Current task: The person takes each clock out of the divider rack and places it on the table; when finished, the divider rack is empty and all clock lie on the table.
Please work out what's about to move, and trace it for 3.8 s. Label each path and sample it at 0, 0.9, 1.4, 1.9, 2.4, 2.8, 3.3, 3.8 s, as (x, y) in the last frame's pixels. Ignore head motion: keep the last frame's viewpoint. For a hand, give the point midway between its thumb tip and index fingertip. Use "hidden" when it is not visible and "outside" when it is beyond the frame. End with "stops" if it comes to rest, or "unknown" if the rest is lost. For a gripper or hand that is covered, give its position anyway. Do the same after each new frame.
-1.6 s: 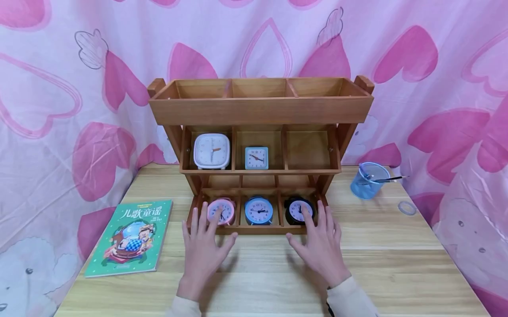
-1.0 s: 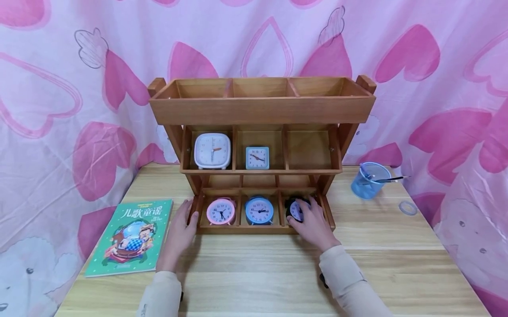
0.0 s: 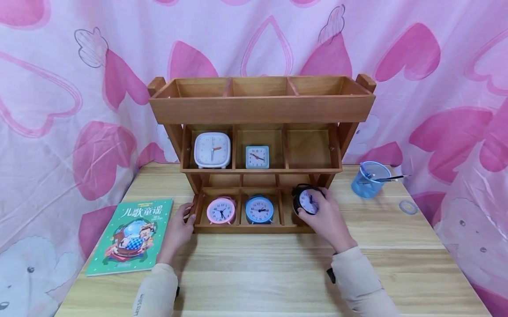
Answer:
black round alarm clock: (308, 201) (348, 212) stops
blue round alarm clock: (260, 210) (260, 210) (260, 210) (260, 210) (257, 209) (257, 209) (271, 201) (347, 210)
right hand: (306, 202) (348, 211) (330, 199) (264, 208) (247, 210) (248, 211) (266, 205) (345, 209)

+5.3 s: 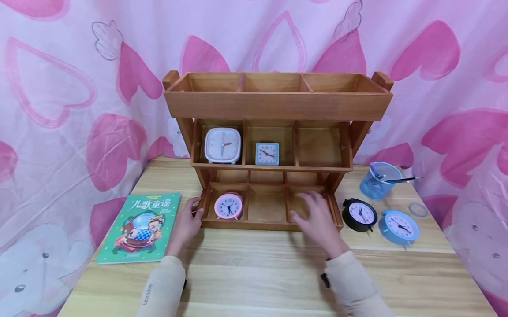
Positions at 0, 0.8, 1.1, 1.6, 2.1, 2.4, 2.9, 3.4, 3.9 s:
pink round alarm clock: (229, 206) (226, 206) (224, 205) (223, 205) (233, 198) (269, 203) (372, 223) (435, 252) (432, 256)
right hand: (295, 205) (216, 209) (214, 208) (214, 207) (224, 201) (262, 205) (368, 222) (436, 243) (433, 242)

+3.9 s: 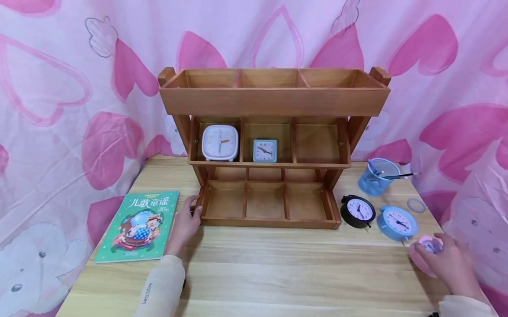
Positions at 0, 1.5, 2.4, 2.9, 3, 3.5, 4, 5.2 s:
small teal square clock: (265, 151) (264, 150) (275, 149) (334, 201) (347, 212) (368, 246) stops
right hand: (431, 238) (265, 147) (282, 141) (344, 193) (356, 204) (376, 236) (378, 238) (230, 135)

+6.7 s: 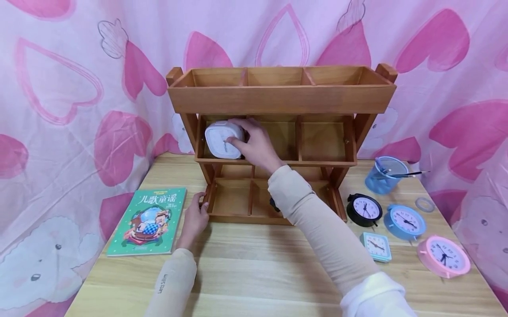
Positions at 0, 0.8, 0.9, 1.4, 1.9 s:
white rounded-square clock: (225, 140) (308, 193) (330, 208) (410, 276) (414, 280)
right hand: (227, 130) (323, 178) (346, 194) (429, 260) (436, 267)

